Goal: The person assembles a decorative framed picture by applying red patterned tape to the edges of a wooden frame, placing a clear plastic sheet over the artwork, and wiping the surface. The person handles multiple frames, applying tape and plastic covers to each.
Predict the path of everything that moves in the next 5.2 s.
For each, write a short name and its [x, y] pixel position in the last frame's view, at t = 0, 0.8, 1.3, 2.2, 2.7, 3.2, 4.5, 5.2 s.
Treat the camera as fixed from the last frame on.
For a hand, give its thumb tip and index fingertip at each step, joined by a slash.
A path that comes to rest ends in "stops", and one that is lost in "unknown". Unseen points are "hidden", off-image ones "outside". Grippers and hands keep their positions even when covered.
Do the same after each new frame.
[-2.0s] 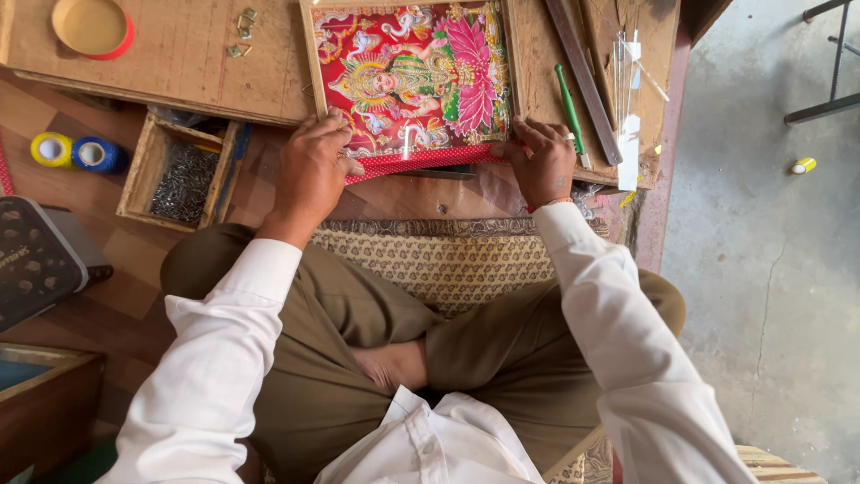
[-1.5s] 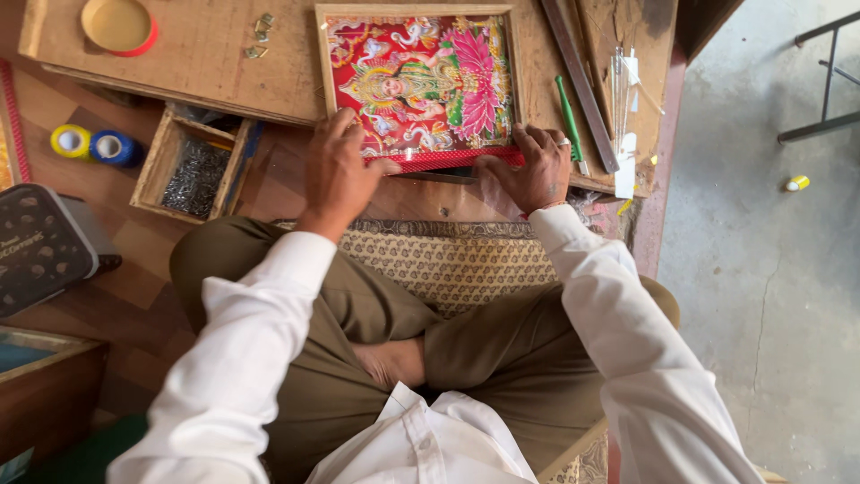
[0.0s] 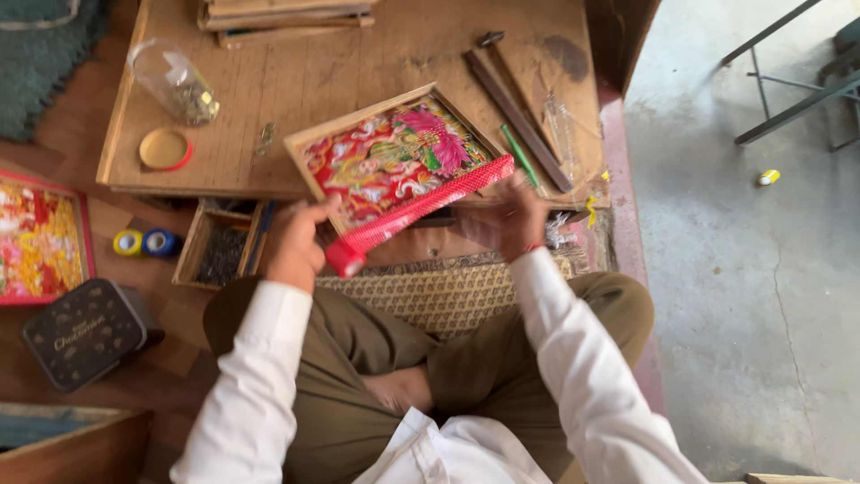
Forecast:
wooden framed goddess picture: [396, 161] [397, 206] [409, 235] [430, 236] [429, 236] [424, 238] [428, 238] [391, 150]
red polka-dot tape roll: [345, 258] hidden hidden [533, 211] [540, 211] [532, 212] [534, 213] [519, 244]
left hand: [335, 197]/[332, 192] [356, 213]/[300, 189] [359, 222]/[346, 215] [348, 206]/[352, 219] [333, 208]/[327, 203] [404, 236]/[427, 212] [351, 235]/[344, 223] [335, 208]/[316, 186]
right hand: [512, 173]/[503, 167] [459, 202]/[444, 183] [464, 223]/[453, 206] [401, 232]/[392, 221] [402, 231]/[398, 215] [510, 207]/[530, 182] [519, 204]/[540, 191] [475, 176]/[476, 170]

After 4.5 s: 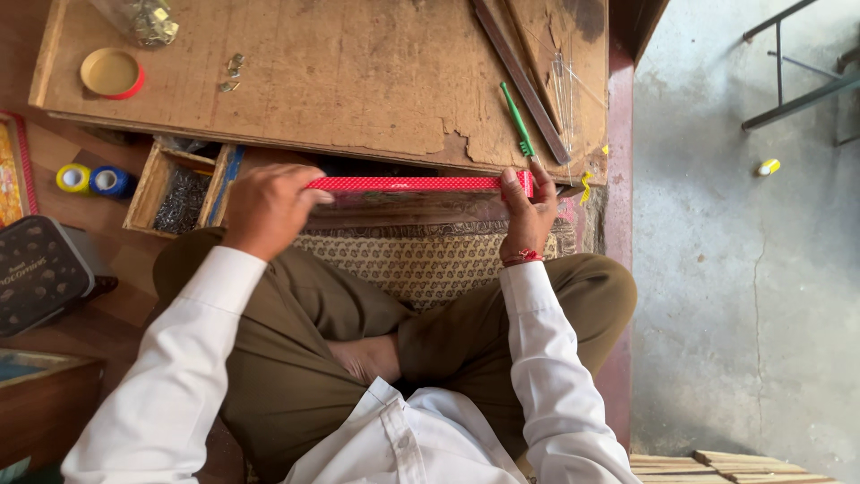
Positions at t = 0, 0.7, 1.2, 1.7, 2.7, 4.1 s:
wooden framed goddess picture: [410, 202] [375, 100] [387, 117] [389, 107] [390, 110] [395, 120]
red polka-dot tape roll: [525, 184] [505, 216] [452, 226] [449, 215] hidden hidden
left hand: [327, 192]/[319, 177] [309, 160]/[289, 133] [341, 169]/[345, 177] [411, 223]/[405, 206] [332, 202]/[297, 204] [326, 185]/[321, 185]
right hand: [510, 173]/[534, 161] [465, 138]/[468, 131] [461, 184]/[450, 187] [455, 174]/[446, 176] [454, 174]/[448, 175] [459, 195]/[464, 189]

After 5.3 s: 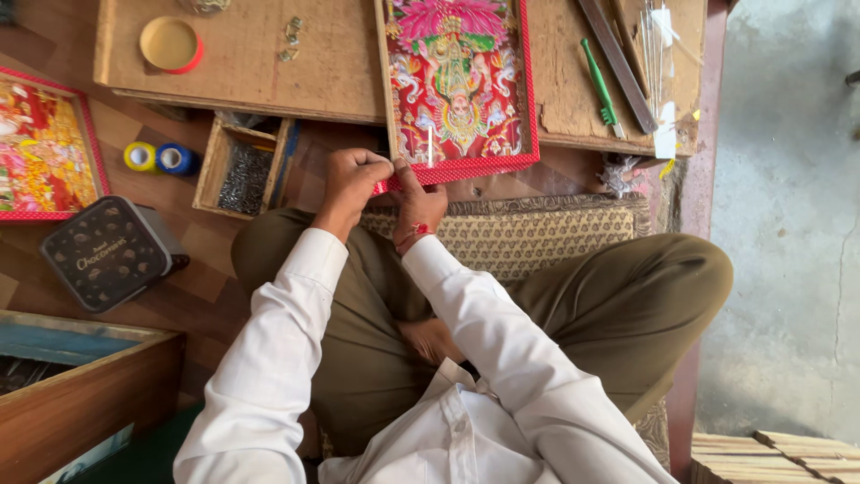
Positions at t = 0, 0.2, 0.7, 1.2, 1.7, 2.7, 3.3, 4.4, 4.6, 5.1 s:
wooden framed goddess picture: [456, 73] [459, 72] [506, 80] [475, 138] [461, 159] [479, 161] [477, 156] [467, 163] [457, 158] [445, 152]
red polka-dot tape roll: [380, 187] [385, 188] [522, 225] hidden hidden [589, 162] [607, 142] [602, 140] [598, 134] [574, 126]
left hand: [390, 164]/[390, 165] [396, 165]/[397, 167] [427, 125]/[377, 85] [452, 167]/[437, 161] [507, 181]/[510, 151] [496, 112]/[484, 127] [485, 98]/[468, 68] [382, 130]/[384, 129] [371, 130]/[373, 128] [354, 130]/[357, 131]
right hand: [402, 158]/[416, 154] [417, 151]/[425, 148] [532, 179]/[532, 162] [564, 145]/[552, 117] [542, 145]/[514, 133] [543, 119]/[549, 124] [512, 146]/[496, 130] [505, 154]/[487, 130] [556, 160]/[542, 140] [639, 112]/[662, 112]

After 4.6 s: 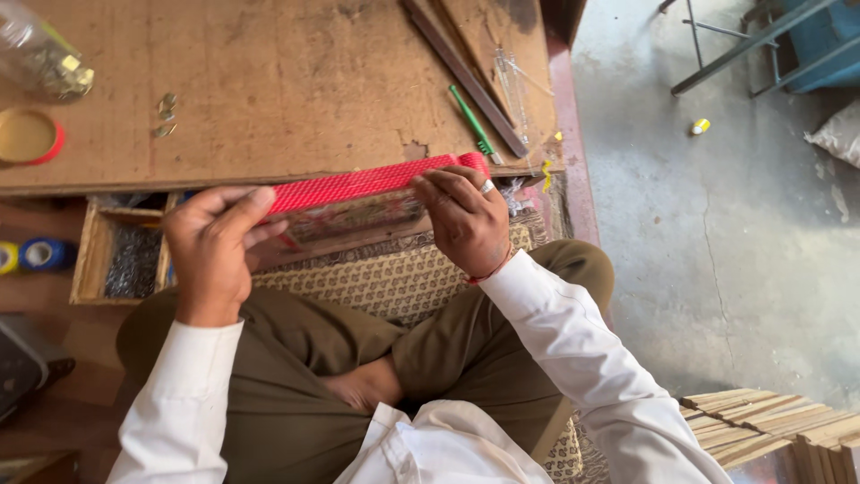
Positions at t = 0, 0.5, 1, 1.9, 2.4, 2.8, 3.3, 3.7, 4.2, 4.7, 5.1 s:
wooden framed goddess picture: [352, 206] [342, 201] [345, 199] [361, 194] [381, 208] [383, 215] [382, 220] [384, 225] [385, 230] [384, 222] [381, 206]
red polka-dot tape roll: [473, 165] [456, 160] [459, 157] [468, 150] [482, 172] [484, 181] [485, 193] [486, 197] [488, 203] [485, 195] [480, 170]
clear glass offcut: [530, 152] [532, 146] [531, 132] [602, 106] [393, 168] [409, 194] [384, 196] [381, 180] [377, 193] [555, 89] [541, 106]
left hand: [261, 192]/[263, 190] [242, 195]/[246, 195] [247, 191]/[252, 192] [266, 183]/[270, 184] [290, 202]/[296, 204] [298, 210]/[304, 216] [308, 226]/[314, 229] [312, 228]/[316, 232] [315, 235]/[319, 242] [304, 230]/[307, 230] [286, 201]/[291, 207]
right hand: [443, 193]/[424, 178] [520, 138]/[538, 136] [517, 138]/[536, 123] [583, 104]/[599, 85] [433, 223]/[437, 160] [432, 229]/[433, 164] [436, 232]/[416, 186] [421, 249]/[397, 241] [406, 233]/[387, 227] [537, 105]/[570, 47] [537, 96]/[551, 76]

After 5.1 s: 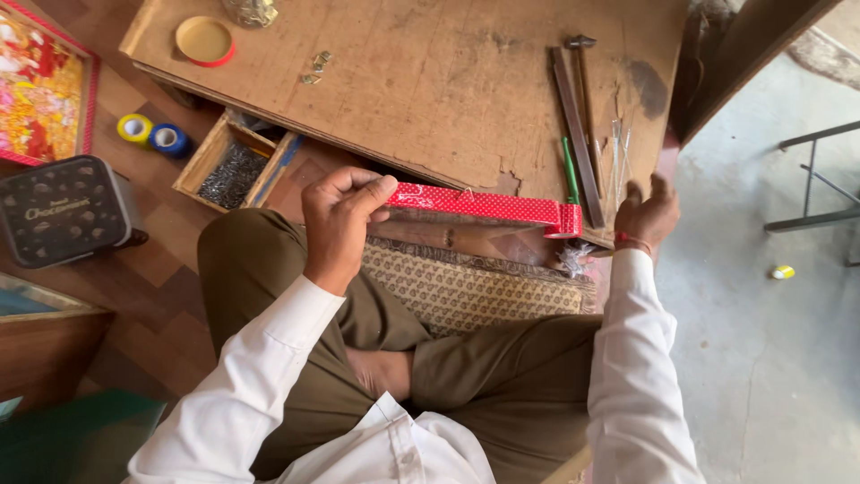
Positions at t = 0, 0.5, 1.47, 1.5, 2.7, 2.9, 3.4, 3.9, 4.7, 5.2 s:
wooden framed goddess picture: [464, 215] [460, 203] [452, 206] [453, 206] [462, 198] [463, 199] [461, 201] [462, 202] [466, 212] [477, 215]
red polka-dot tape roll: [568, 221] [569, 210] hidden hidden [567, 200] [567, 200] [567, 206] [567, 208] [567, 212] [575, 215]
clear glass offcut: [637, 188] [625, 223] stops
left hand: [386, 177]/[387, 184] [399, 191]/[384, 157] [404, 187]/[405, 167] [399, 187]/[398, 162] [457, 186]/[467, 156] [457, 187]/[475, 159] [453, 183]/[480, 149] [473, 169]/[465, 173] [468, 175]/[466, 158] [455, 204]/[453, 186]
right hand: [635, 178]/[656, 165] [485, 205]/[480, 189] [507, 202]/[512, 184] [514, 202]/[520, 183] [414, 242]/[435, 224] [415, 251]/[440, 237] [416, 233]/[431, 227] [466, 201]/[491, 165] [467, 207]/[467, 188] [537, 212]/[535, 190]

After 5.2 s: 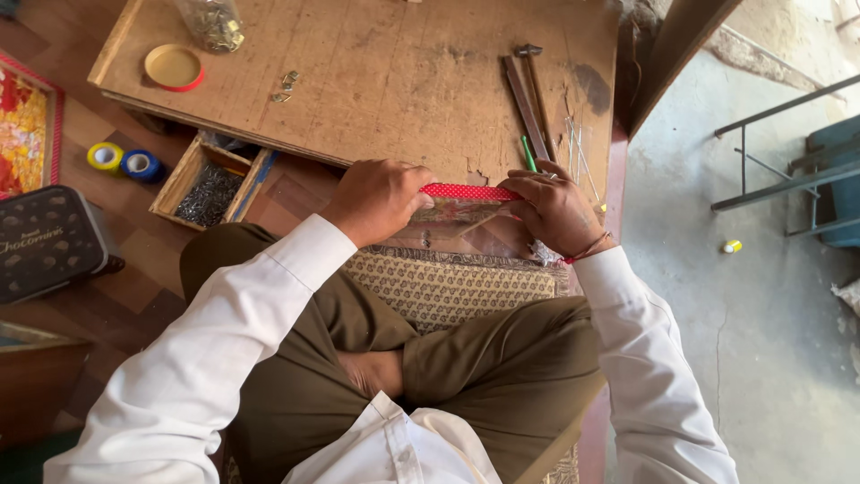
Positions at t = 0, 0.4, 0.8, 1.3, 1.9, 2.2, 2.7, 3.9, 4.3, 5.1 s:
wooden framed goddess picture: [450, 212] [426, 209] [429, 123] [406, 154] [405, 153] [404, 152] [407, 153] [418, 160] stops
red polka-dot tape roll: [540, 203] [546, 205] [551, 207] [464, 245] [466, 243] [456, 243] hidden hidden hidden [290, 214]
left hand: [429, 204]/[425, 187] [370, 186]/[356, 167] [322, 57]/[263, 25] [342, 161]/[339, 154] [448, 266]/[458, 243] [449, 256]/[455, 245] [304, 213]/[277, 205] [322, 201]/[315, 196] stops
right hand: [505, 205]/[501, 185] [502, 206]/[492, 186] [555, 167]/[547, 161] [479, 207]/[467, 208] [484, 209]/[468, 209] [477, 207]/[471, 209] [482, 212]/[474, 214] [490, 232]/[494, 229] [490, 232]/[495, 228] [494, 219]/[499, 217]

